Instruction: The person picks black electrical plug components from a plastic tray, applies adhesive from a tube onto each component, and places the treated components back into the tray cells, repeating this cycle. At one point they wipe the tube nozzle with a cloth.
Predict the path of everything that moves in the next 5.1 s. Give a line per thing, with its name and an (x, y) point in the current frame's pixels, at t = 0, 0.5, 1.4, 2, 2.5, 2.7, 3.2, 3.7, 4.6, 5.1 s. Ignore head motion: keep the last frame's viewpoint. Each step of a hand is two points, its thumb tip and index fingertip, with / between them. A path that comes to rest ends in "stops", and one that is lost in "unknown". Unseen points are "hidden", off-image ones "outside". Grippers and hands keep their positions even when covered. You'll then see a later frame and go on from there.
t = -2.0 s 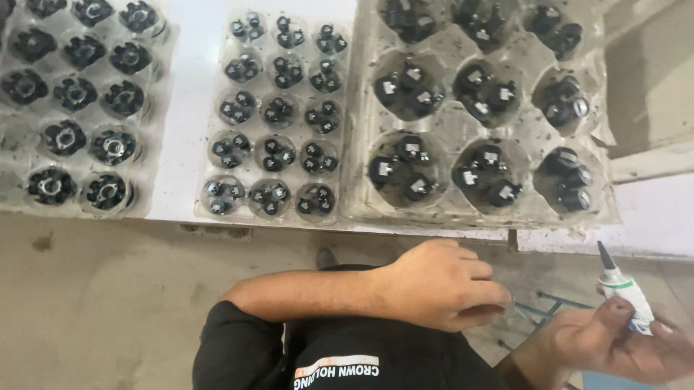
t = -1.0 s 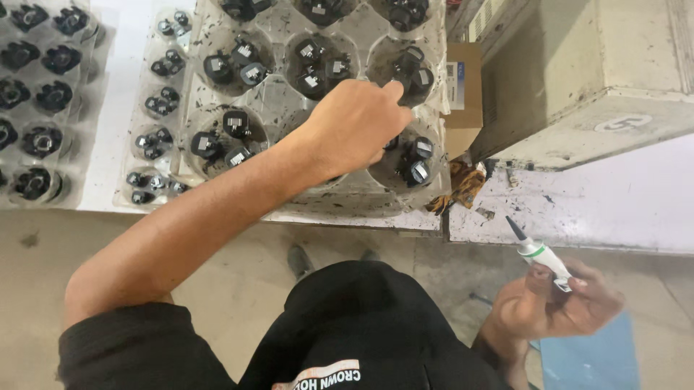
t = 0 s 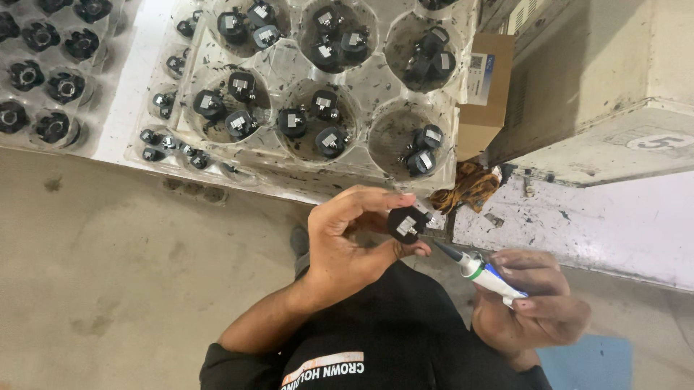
white adhesive tube: (485, 276) (469, 270) (472, 275) (485, 276) (480, 274) (484, 268) (531, 252) (529, 243) (540, 241) (491, 248)
black plug component: (407, 223) (412, 223) (413, 222) (433, 244) (426, 242) (424, 237) (392, 130) stops
black plug component: (421, 163) (421, 163) (421, 163) (421, 163) (421, 163) (421, 163) (421, 163) (408, 170) (380, 188) (422, 203)
left hand: (403, 237)/(407, 201) (412, 239)/(413, 199) (415, 243)/(414, 202) (426, 264)/(434, 223) (412, 257)/(427, 227) (416, 252)/(427, 217) (381, 143)/(394, 115) (441, 159)/(419, 140) (415, 192)/(408, 156) (432, 220)/(429, 173)
right hand: (483, 285)/(531, 294) (472, 271)/(510, 291) (465, 301)/(507, 295) (484, 275)/(526, 294) (481, 288)/(520, 292) (493, 270)/(533, 290) (531, 253)/(575, 282) (530, 248)/(574, 271) (545, 244)/(588, 265) (500, 242)/(544, 265)

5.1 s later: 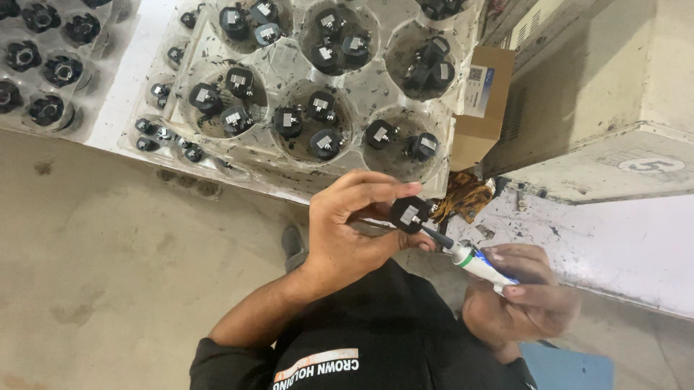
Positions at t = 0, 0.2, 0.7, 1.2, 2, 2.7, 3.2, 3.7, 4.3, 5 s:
white adhesive tube: (475, 263) (475, 264) (469, 266) (472, 267) (487, 260) (521, 273) (529, 261) (531, 261) (514, 263) (479, 279)
black plug component: (410, 213) (408, 211) (413, 215) (414, 212) (431, 227) (411, 195) (396, 171) hidden hidden (396, 176)
black plug component: (424, 146) (424, 146) (424, 146) (424, 146) (424, 146) (424, 146) (424, 146) (432, 148) (438, 199) (417, 228)
left hand: (417, 231)/(416, 184) (400, 227)/(415, 184) (407, 233)/(424, 186) (409, 234)/(423, 185) (421, 243)/(438, 208) (406, 211)/(416, 173) (415, 183)/(385, 164) (432, 162)/(426, 147) (437, 221)/(423, 197) (405, 241)/(421, 203)
right hand: (484, 257)/(525, 283) (478, 255)/(517, 283) (477, 270)/(508, 284) (477, 269)/(509, 284) (487, 255)/(525, 283) (523, 264)/(569, 296) (529, 258)/(575, 289) (529, 263)/(574, 290) (512, 265)/(553, 292) (479, 269)/(518, 299)

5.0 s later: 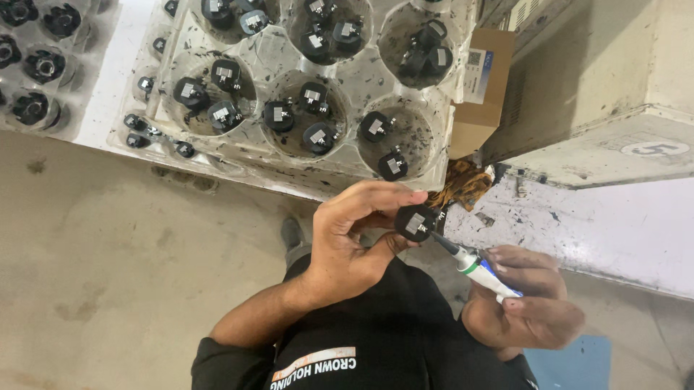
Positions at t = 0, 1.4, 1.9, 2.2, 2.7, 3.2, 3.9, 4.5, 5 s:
white adhesive tube: (480, 273) (485, 280) (480, 278) (479, 280) (528, 280) (534, 272) (558, 262) (508, 243) (482, 256)
black plug component: (415, 222) (424, 239) (427, 247) (427, 246) (428, 167) (416, 139) stops
black plug component: (413, 63) (413, 63) (413, 63) (413, 63) (413, 63) (413, 63) (417, 130) (421, 208) (413, 210)
left hand: (404, 237)/(419, 198) (420, 256)/(428, 218) (417, 261)/(433, 226) (411, 257)/(431, 229) (426, 189)/(427, 150) (428, 150)/(415, 114) (427, 44)/(440, 22) (428, 225)/(384, 205) (408, 223)/(417, 189)
right hand: (480, 262)/(521, 293) (488, 276)/(529, 305) (486, 282)/(516, 300) (482, 281)/(514, 302) (528, 275)/(573, 308) (535, 278)/(575, 303) (555, 255)/(592, 288) (507, 246)/(556, 266) (475, 249)/(521, 272)

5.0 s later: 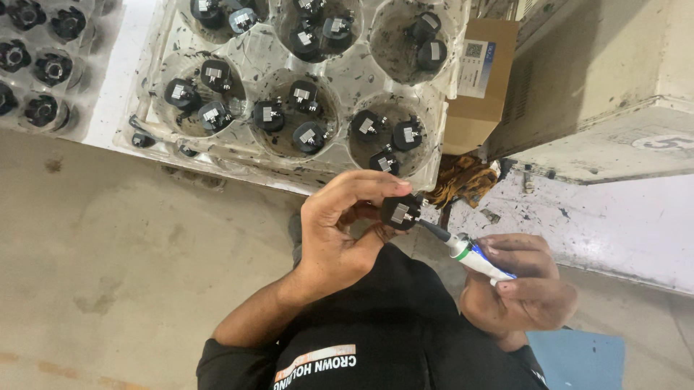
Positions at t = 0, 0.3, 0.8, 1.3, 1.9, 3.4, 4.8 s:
white adhesive tube: (474, 258) (462, 259) (465, 267) (463, 270) (478, 275) (520, 289) (523, 215)
stained orange cloth: (463, 181) (463, 181) (463, 181) (463, 181) (463, 181) (463, 181) (495, 180)
black plug component: (400, 211) (406, 213) (409, 217) (409, 217) (428, 241) (396, 57) (396, 57)
left hand: (396, 224)/(402, 190) (401, 230)/(409, 183) (404, 234)/(413, 192) (411, 238)/(416, 193) (417, 258)/(429, 220) (391, 63)/(370, 21) (486, 176)/(485, 168)
right hand: (467, 250)/(514, 276) (463, 259)/(498, 279) (462, 273)/(499, 287) (466, 272)/(500, 292) (477, 265)/(518, 298) (517, 295)/(554, 324) (521, 216)/(540, 216)

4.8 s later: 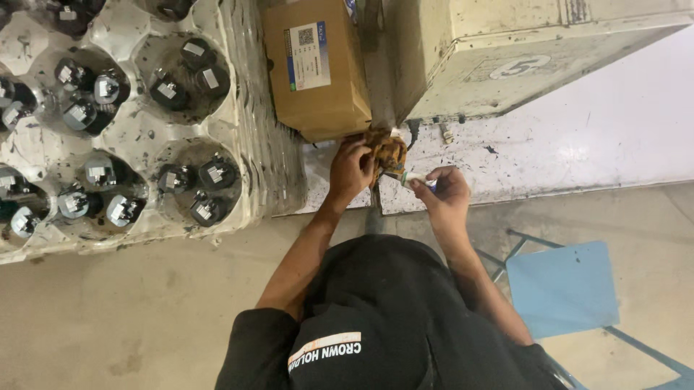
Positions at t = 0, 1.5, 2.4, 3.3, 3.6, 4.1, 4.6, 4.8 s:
white adhesive tube: (415, 181) (386, 168) (391, 189) (384, 202) (380, 213) (386, 219) (390, 232) (395, 233)
stained orange cloth: (384, 153) (369, 150) (371, 168) (367, 180) (359, 185) (363, 190) (365, 198) (368, 197)
left hand: (376, 151)/(372, 144) (357, 163)/(356, 161) (364, 174)/(366, 169) (358, 190)/(360, 180) (350, 195)/(351, 189) (354, 202)/(356, 197) (359, 214)/(360, 205) (363, 219)/(362, 211)
right hand: (414, 183)/(430, 177) (392, 172)/(394, 161) (395, 190)/(397, 196) (380, 212)/(380, 212) (387, 230)/(387, 219) (386, 231)/(389, 236) (410, 243)/(398, 244) (402, 241)/(395, 241)

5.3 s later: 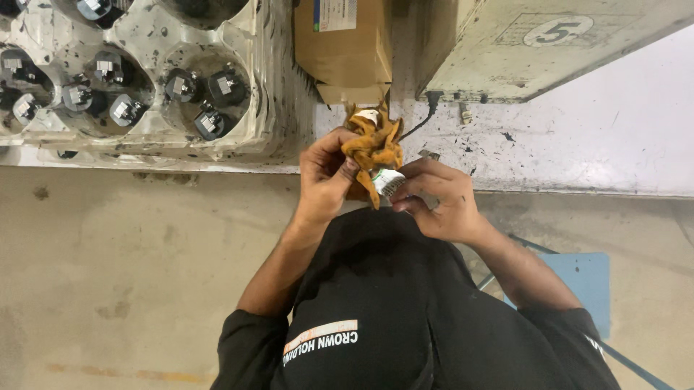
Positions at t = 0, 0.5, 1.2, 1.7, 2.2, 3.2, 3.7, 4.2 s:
white adhesive tube: (388, 183) (393, 187) (393, 179) (411, 170) (403, 152) (457, 110) (425, 106) (416, 115)
stained orange cloth: (373, 146) (384, 155) (374, 143) (374, 140) (381, 139) (369, 99) (367, 121) (367, 121)
left hand: (359, 155)/(363, 145) (375, 169)/(373, 158) (354, 155)/(361, 141) (376, 165)/(368, 160) (373, 140)/(375, 128) (404, 131)/(401, 112) outside outside
right hand: (396, 204)/(403, 196) (392, 197)/(414, 184) (404, 198)/(397, 192) (422, 171)/(411, 159) (413, 153)/(412, 143) (462, 116)/(463, 103) (433, 112)/(430, 94) (423, 124)/(419, 103)

